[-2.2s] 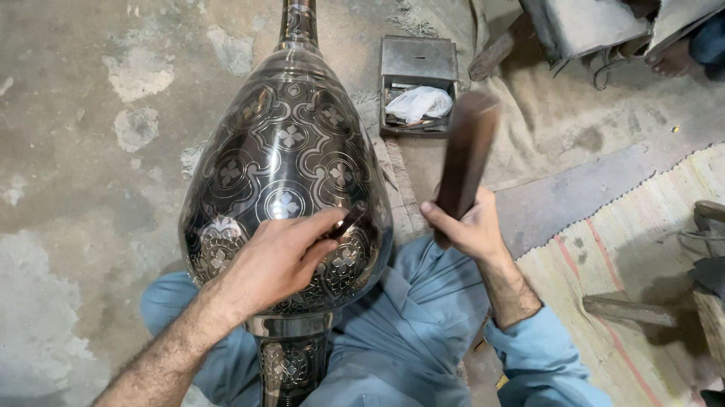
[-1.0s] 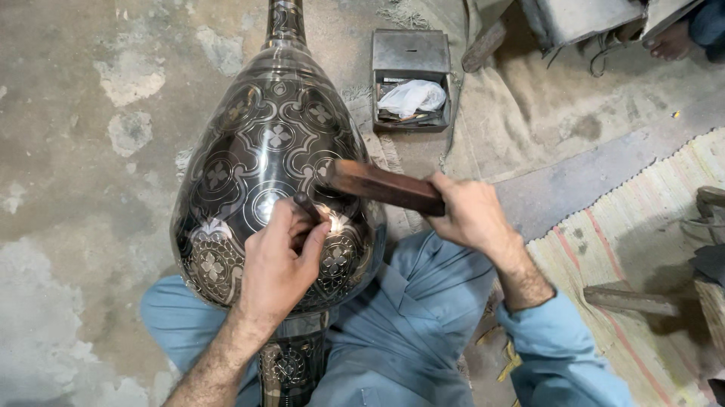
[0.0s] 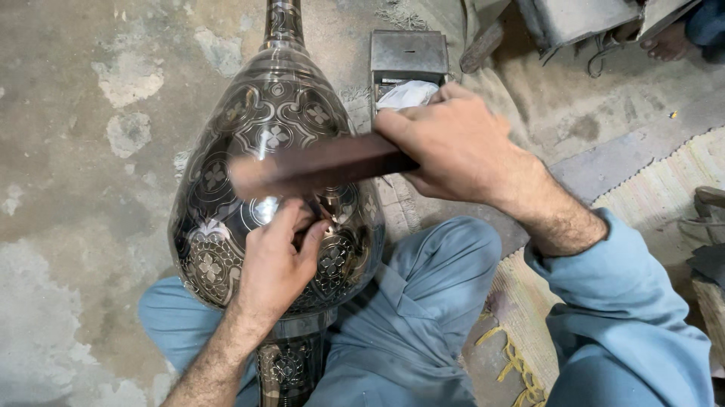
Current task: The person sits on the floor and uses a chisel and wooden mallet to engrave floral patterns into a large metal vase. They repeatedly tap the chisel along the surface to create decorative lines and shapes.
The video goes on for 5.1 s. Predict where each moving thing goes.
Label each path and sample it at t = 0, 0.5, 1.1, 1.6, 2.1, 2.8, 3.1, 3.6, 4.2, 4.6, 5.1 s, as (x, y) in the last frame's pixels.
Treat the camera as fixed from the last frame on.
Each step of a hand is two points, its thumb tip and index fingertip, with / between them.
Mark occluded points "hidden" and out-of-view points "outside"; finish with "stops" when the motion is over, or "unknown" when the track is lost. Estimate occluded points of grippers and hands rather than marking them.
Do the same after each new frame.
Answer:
wooden mallet stick: (346, 158) (343, 158) (446, 105) (419, 195) (408, 200) (406, 164) (380, 123) (372, 158) (326, 167) (341, 133) (382, 130)
dark metal engraving chisel: (317, 211) (315, 211) (320, 201) (351, 195) (366, 198) (341, 196) (318, 197) (299, 215) (294, 224) (311, 214) (335, 196)
left hand: (322, 226)/(309, 205) (323, 226)/(308, 210) (323, 225)/(322, 196) (342, 224)/(347, 190) (348, 227)/(365, 196) (335, 218)/(340, 183) (322, 222)/(313, 190) (315, 231)/(296, 227) (310, 236)/(292, 231) (314, 226)/(303, 201) (327, 224)/(331, 185)
right hand: (392, 163)/(387, 132) (393, 163)/(390, 137) (406, 180)/(419, 148) (407, 235)/(417, 206) (402, 229)/(411, 206) (416, 188)/(428, 162) (420, 167)/(416, 140) (409, 154)/(400, 139) (365, 172)/(355, 142) (380, 164)/(378, 134) (388, 187)/(391, 151)

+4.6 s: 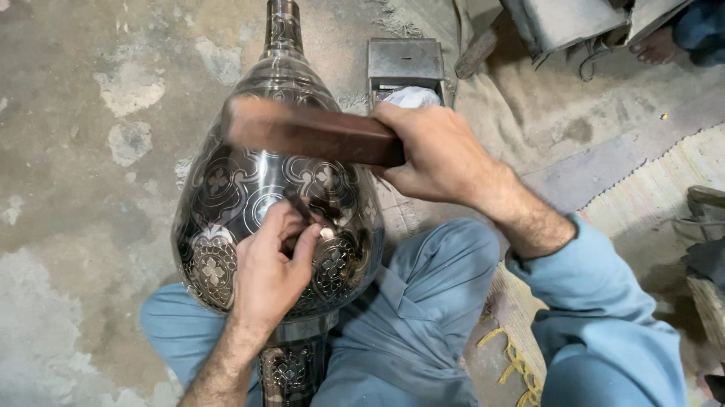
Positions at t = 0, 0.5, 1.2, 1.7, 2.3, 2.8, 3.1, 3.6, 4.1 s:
wooden mallet stick: (340, 137) (380, 134) (360, 183) (330, 213) (364, 169) (324, 156) (349, 196) (392, 195) (399, 240)
dark metal engraving chisel: (312, 216) (335, 198) (306, 232) (301, 229) (295, 225) (301, 226) (296, 242) (283, 225) (368, 196)
left hand: (314, 228)/(303, 204) (327, 226)/(330, 188) (308, 243)/(292, 231) (306, 258)/(287, 250) (306, 242)/(294, 211) (307, 245)/(298, 222) (302, 253)/(286, 246) (297, 249)/(291, 220) (356, 222)/(368, 198)
right hand: (378, 166)/(376, 137) (386, 189)/(389, 154) (383, 178)/(377, 156) (352, 195)/(350, 180) (397, 169)/(392, 155) (378, 182)/(370, 153) (366, 181)/(368, 169) (390, 233)/(396, 208) (384, 270)/(395, 249)

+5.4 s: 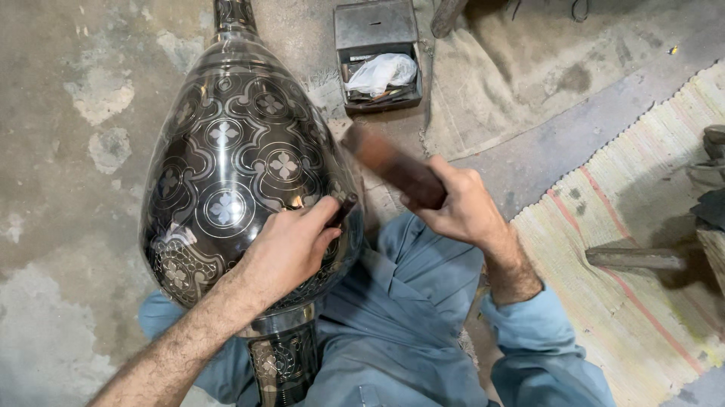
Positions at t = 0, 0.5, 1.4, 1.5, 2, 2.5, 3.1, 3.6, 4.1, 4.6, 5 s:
wooden mallet stick: (402, 173) (406, 188) (408, 261) (393, 271) (417, 249) (444, 235) (414, 189) (410, 179) (410, 201) (392, 231) (423, 202)
dark metal engraving chisel: (342, 210) (353, 209) (382, 229) (380, 234) (380, 248) (377, 225) (351, 204) (350, 206) (354, 189) (370, 213) (371, 215)
left hand: (336, 234)/(334, 211) (342, 231)/(346, 209) (350, 245)/(371, 230) (340, 250)/(373, 236) (344, 255)/(381, 245) (347, 244)/(373, 220) (340, 229)/(345, 201) (336, 230)/(343, 203) (347, 217)/(356, 188) (343, 236)/(369, 205) (345, 235)/(371, 208)
right hand: (412, 202)/(417, 177) (414, 205)/(424, 187) (374, 276)/(387, 254) (365, 280)/(379, 252) (377, 246)/(392, 240) (389, 240)/(405, 224) (403, 223)/(416, 201) (404, 197)/(418, 173) (388, 230)/(402, 207) (371, 240)/(384, 222) (383, 213)/(400, 198)

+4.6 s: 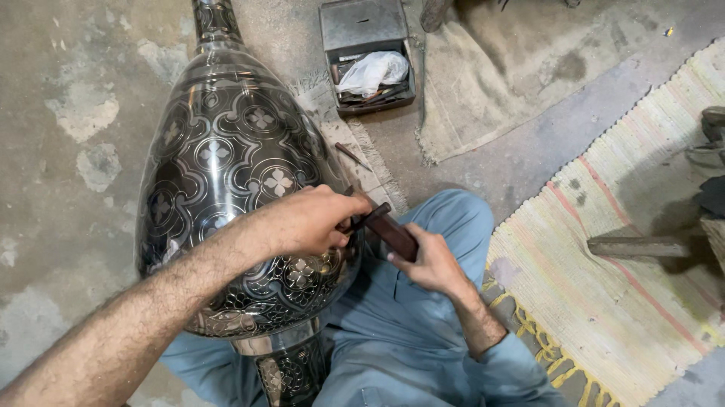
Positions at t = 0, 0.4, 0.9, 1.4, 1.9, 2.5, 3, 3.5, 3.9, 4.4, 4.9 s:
wooden mallet stick: (393, 235) (423, 206) (419, 180) (390, 189) (398, 177) (407, 190) (387, 226) (445, 203) (440, 186) (394, 176) (372, 181)
dark metal engraving chisel: (369, 218) (371, 221) (352, 211) (329, 213) (337, 216) (348, 218) (352, 209) (371, 224) (364, 218) (331, 214) (306, 217)
left hand: (344, 244)/(368, 210) (346, 243)/(370, 213) (341, 237)/(349, 206) (330, 234)/(327, 210) (332, 243)/(331, 213) (339, 246)/(343, 218) (342, 239)/(350, 211) (349, 245)/(375, 223) (344, 244)/(361, 215) (327, 243)/(323, 215) (315, 243)/(301, 219)
right hand: (372, 246)/(384, 226) (383, 219)/(399, 203) (400, 220)/(411, 192) (403, 220)/(405, 188) (407, 197)/(405, 170) (412, 210)/(411, 186) (383, 249)/(392, 226) (393, 223)/(406, 206) (397, 208)/(408, 192) (413, 194)/(407, 164) (408, 188)/(393, 162)

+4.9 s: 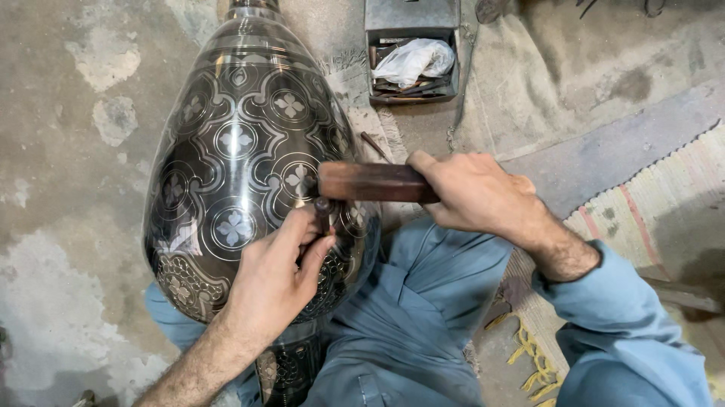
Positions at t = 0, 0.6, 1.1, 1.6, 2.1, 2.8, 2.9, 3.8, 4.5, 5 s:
wooden mallet stick: (397, 183) (393, 178) (453, 162) (402, 218) (452, 196) (422, 103) (405, 171) (355, 172) (383, 186) (414, 147)
dark metal engraving chisel: (323, 216) (328, 224) (357, 211) (378, 218) (375, 214) (327, 210) (325, 220) (306, 227) (339, 203) (351, 203)
left hand: (328, 244)/(317, 218) (330, 245)/(331, 200) (346, 240)/(349, 215) (351, 242)/(373, 219) (348, 239)/(369, 210) (326, 238)/(319, 204) (327, 243)/(318, 217) (315, 245)/(299, 233) (331, 235)/(335, 199) (333, 235)/(345, 200)
right hand: (433, 197)/(422, 167) (427, 184)/(419, 149) (430, 205)/(438, 182) (395, 239)/(408, 216) (416, 218)/(429, 200) (420, 176)/(415, 137) (426, 178)/(420, 145) (400, 168)/(384, 139) (404, 202)/(399, 173) (398, 186)/(408, 162)

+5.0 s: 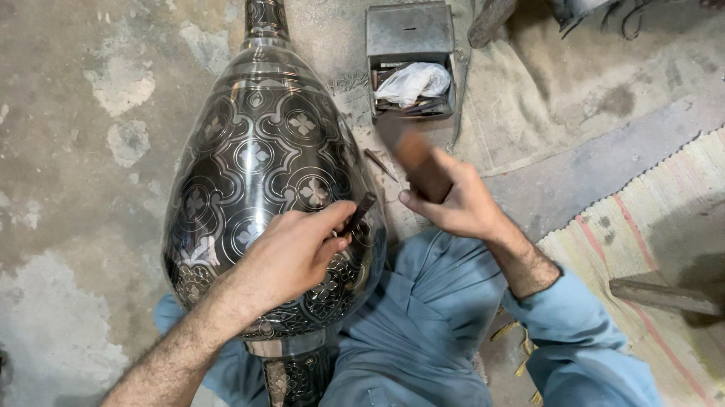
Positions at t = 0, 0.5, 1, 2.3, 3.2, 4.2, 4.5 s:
wooden mallet stick: (417, 161) (424, 114) (461, 214) (437, 216) (408, 207) (456, 192) (469, 207)
dark metal engraving chisel: (358, 214) (322, 227) (273, 215) (368, 234) (333, 256) (368, 237) (380, 234)
left hand: (342, 245)/(352, 211) (326, 250)/(318, 227) (295, 245)/(290, 215) (353, 259)/(361, 232) (341, 269)/(332, 253) (353, 264)/(358, 235) (359, 261)/(372, 230)
right hand: (402, 197)/(411, 174) (417, 171)/(429, 143) (413, 237)/(420, 211) (436, 248)/(450, 211) (428, 232)/(434, 205) (425, 235)/(441, 211) (430, 243)/(446, 223)

